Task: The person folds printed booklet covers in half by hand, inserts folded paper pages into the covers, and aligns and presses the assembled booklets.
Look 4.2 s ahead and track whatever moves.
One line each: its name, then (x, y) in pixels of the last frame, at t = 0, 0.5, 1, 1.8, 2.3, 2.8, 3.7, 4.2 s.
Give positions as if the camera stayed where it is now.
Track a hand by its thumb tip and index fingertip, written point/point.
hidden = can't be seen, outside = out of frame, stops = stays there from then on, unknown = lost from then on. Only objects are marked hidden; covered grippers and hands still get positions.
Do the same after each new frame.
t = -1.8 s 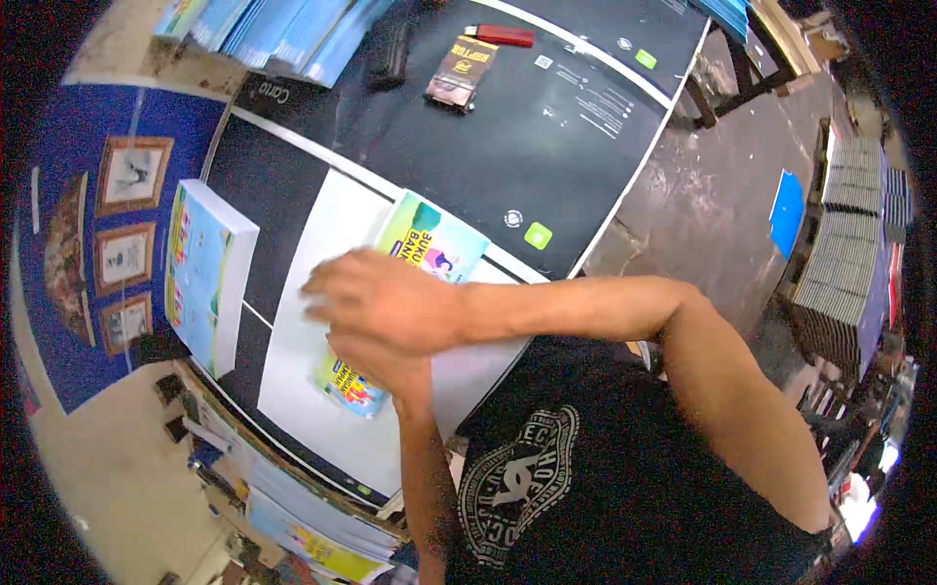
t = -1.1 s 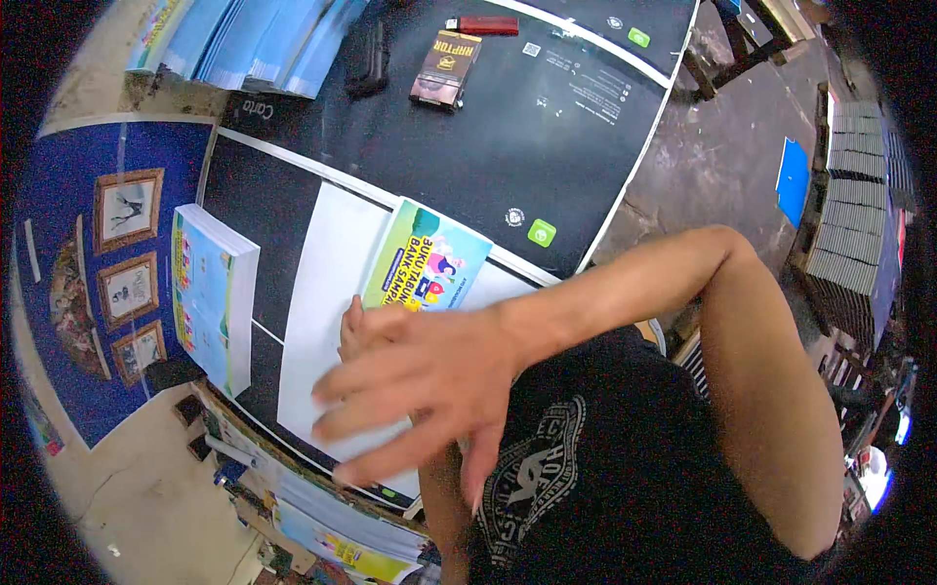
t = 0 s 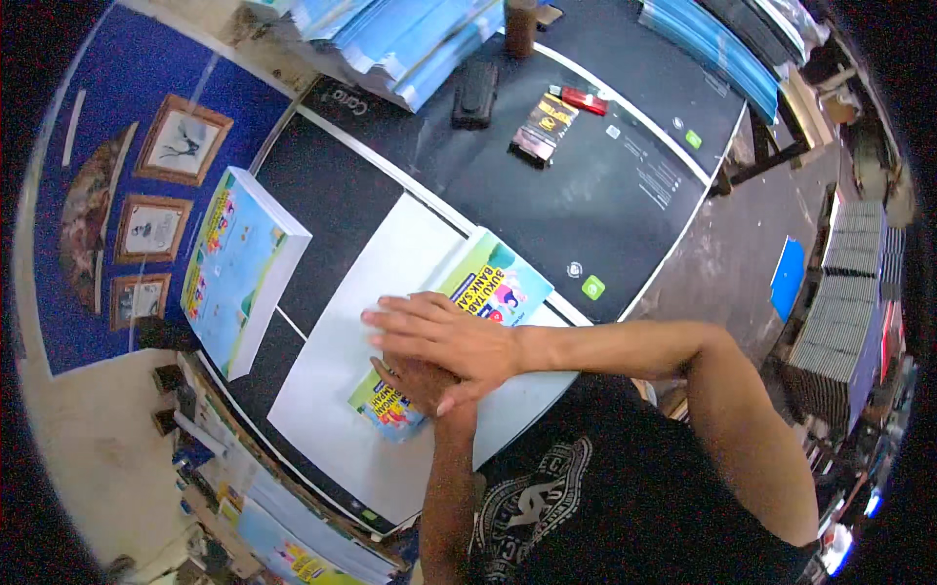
thin bunch of blue and green printed booklet covers: (444, 333) (442, 334) (437, 334) (437, 345) (430, 346) (424, 341) (398, 401) (370, 392)
left hand: (457, 334)/(411, 319) (414, 338)/(373, 325) (415, 336)/(358, 310) (341, 422)/(311, 375) (361, 408)/(319, 380) (441, 377)/(403, 354) (362, 484)/(344, 474) (340, 488)/(327, 472)
right hand: (438, 423)/(373, 333) (424, 333)/(407, 290) (426, 335)/(405, 290) (421, 330)/(402, 288) (422, 326)/(403, 286) (462, 366)/(416, 329) (468, 370)/(418, 358) (460, 324)/(421, 210)

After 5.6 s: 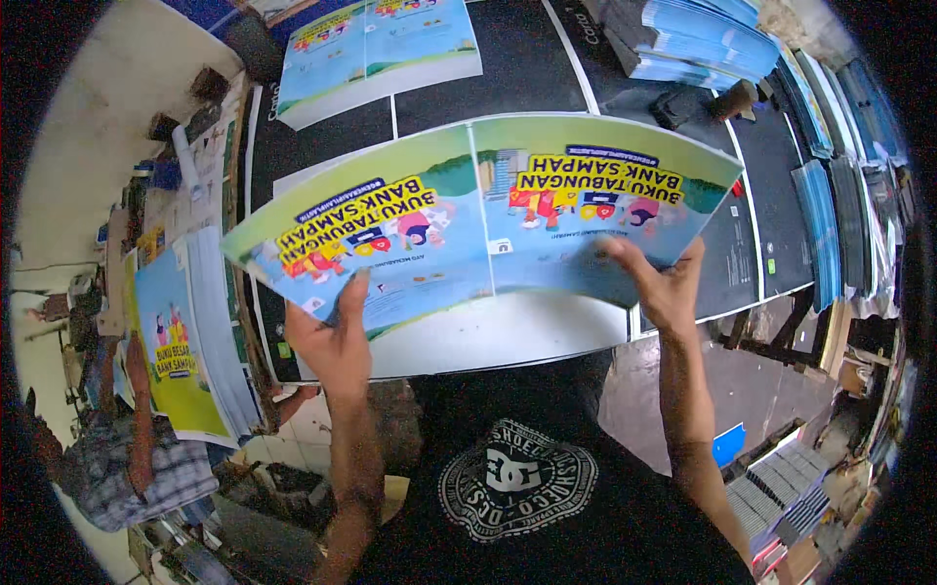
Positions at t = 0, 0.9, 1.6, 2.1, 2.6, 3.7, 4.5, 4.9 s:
thin bunch of blue and green printed booklet covers: (486, 227) (492, 264) (501, 256) (435, 215) (443, 215) (491, 318) (505, 316) (510, 322)
left hand: (358, 273)/(335, 259) (392, 264)/(391, 255) (361, 311)/(356, 292) (307, 280)/(278, 265) (325, 274)/(310, 276) (413, 424)/(383, 367) (408, 416)/(376, 364) (407, 385)/(393, 337)
right hand: (609, 239)/(617, 227) (429, 339)/(392, 132) (585, 241)/(584, 225) (589, 239)/(595, 208) (572, 255)/(566, 237) (593, 401)/(621, 354) (623, 344)/(604, 316) (628, 339)/(612, 310)

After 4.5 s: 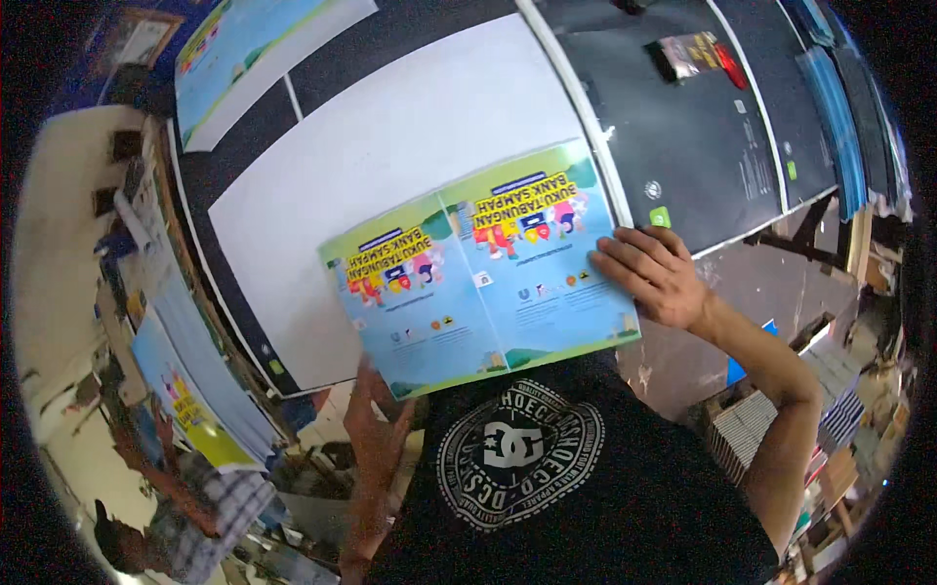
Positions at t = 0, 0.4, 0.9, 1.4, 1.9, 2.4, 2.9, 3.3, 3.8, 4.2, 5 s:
thin bunch of blue and green printed booklet covers: (479, 278) (484, 286) (483, 285) (484, 289) (478, 278) (470, 247) (439, 242) (433, 241) (444, 239) (446, 242) (420, 255)
left hand: (411, 399)/(363, 360) (399, 372)/(368, 331) (385, 347)/(376, 323) (379, 341)/(376, 323) (385, 326)/(374, 314) (389, 301)/(375, 290) (387, 294)/(365, 275) (372, 315)/(291, 258) (436, 212)/(409, 178) (430, 205)/(402, 170) (294, 362)/(233, 302)
right hand: (624, 285)/(594, 257) (628, 279)/(602, 249) (619, 275)/(597, 246) (617, 278)/(595, 245) (590, 267)/(594, 203) (568, 284)/(702, 149) (400, 254)/(403, 168) (402, 235)/(397, 161) (444, 382)/(401, 266) (485, 236)/(431, 132) (462, 245)/(424, 141)

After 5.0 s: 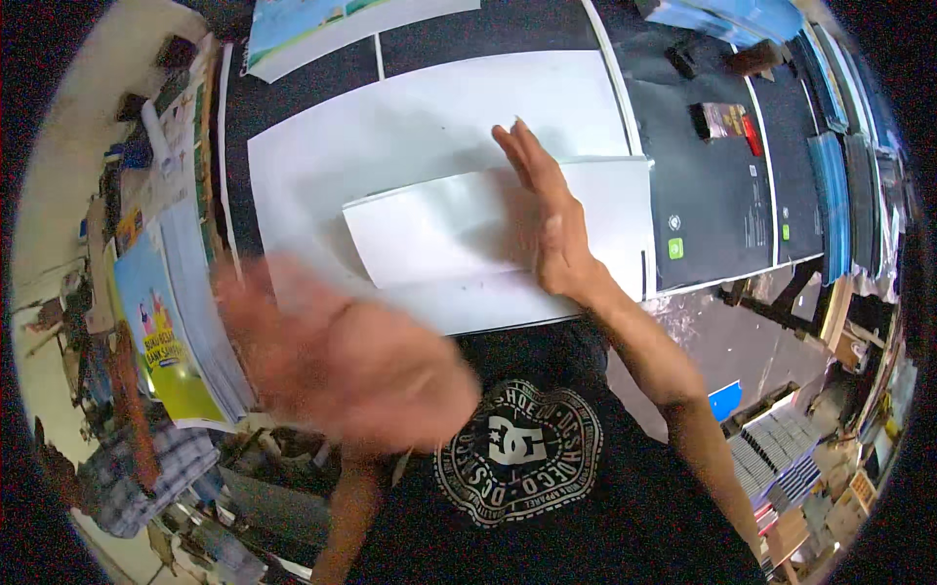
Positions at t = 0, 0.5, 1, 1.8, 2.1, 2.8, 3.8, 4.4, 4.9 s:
thin bunch of blue and green printed booklet covers: (498, 219) (515, 217) (522, 208) (499, 212) (495, 215) (496, 216) (499, 218) (507, 218) (515, 212)
left hand: (384, 271)/(318, 198) (525, 191)/(502, 149) (511, 177)/(510, 151) (292, 288)/(253, 223) (358, 216)/(340, 172) (380, 202)/(343, 157) (525, 184)/(507, 147) (516, 188)/(505, 152) (405, 215)/(373, 165)
right hand: (547, 215)/(522, 127) (527, 359)/(495, 201) (601, 224)/(598, 120) (538, 191)/(543, 143) (538, 194)/(549, 140) (527, 195)/(546, 158) (546, 191)/(558, 137) (582, 309)/(583, 145) (537, 195)/(561, 146)

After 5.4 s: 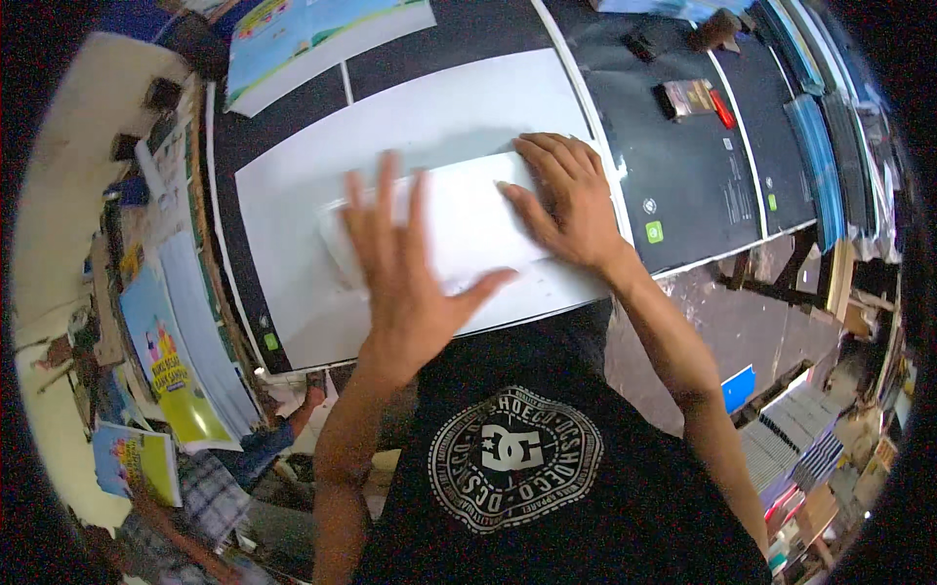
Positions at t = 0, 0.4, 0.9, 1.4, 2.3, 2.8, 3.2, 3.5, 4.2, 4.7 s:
thin bunch of blue and green printed booklet covers: (471, 214) (477, 213) (535, 156) (477, 154) (378, 197) (374, 221) (473, 146) (479, 170) (484, 172) (453, 176)
left hand: (499, 265)/(418, 169) (490, 265)/(447, 162) (469, 267)/(429, 137) (427, 196)/(397, 170) (353, 245)/(346, 202) (368, 279)/(355, 211) (163, 304)/(146, 278) (461, 229)/(449, 159) (452, 206)/(431, 144) (452, 157)/(425, 112)
right hand: (512, 195)/(525, 144) (630, 192)/(643, 147) (605, 268)/(576, 171) (560, 175)/(555, 187) (494, 316)/(499, 166) (465, 305)/(464, 265) (511, 182)/(492, 136) (519, 214)/(497, 170) (479, 164)/(486, 110) (385, 262)/(367, 171)

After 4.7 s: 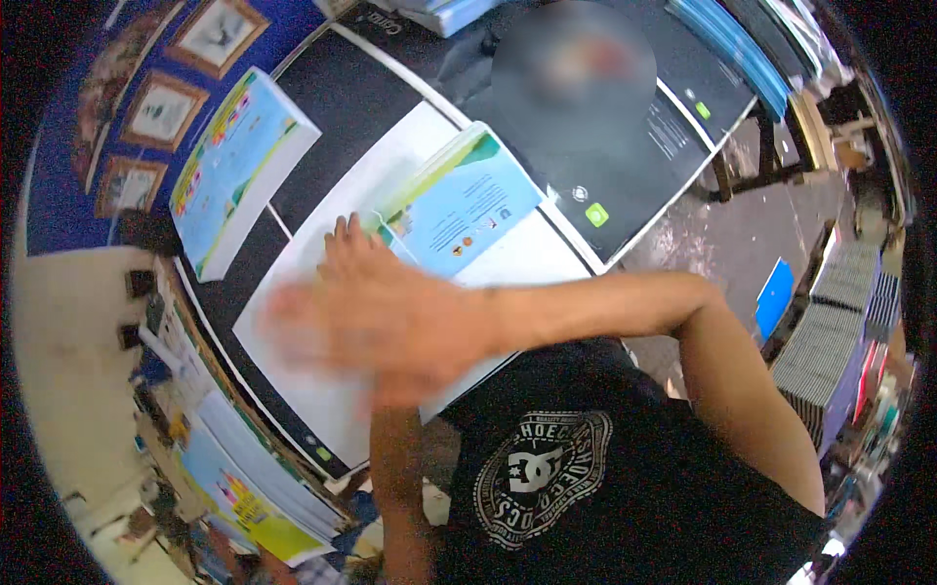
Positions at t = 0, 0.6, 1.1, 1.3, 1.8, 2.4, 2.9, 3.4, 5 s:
thin bunch of blue and green printed booklet covers: (407, 252) (419, 225) (428, 219) (425, 218) (411, 235) (426, 216) (416, 232) (418, 219) (417, 229)
left hand: (399, 236)/(357, 209) (411, 236)/(368, 208) (411, 234)/(371, 206) (403, 225)/(368, 207) (393, 225)/(372, 202) (415, 223)/(390, 204) (373, 223)/(342, 199) (380, 191)/(349, 175) (338, 248)/(308, 232)
right hand: (367, 360)/(318, 300) (418, 369)/(320, 259) (430, 295)/(373, 194) (427, 303)/(357, 188) (483, 174)/(420, 114) (405, 270)/(345, 184) (427, 207)/(402, 159) (392, 229)/(362, 148) (421, 199)/(412, 158)

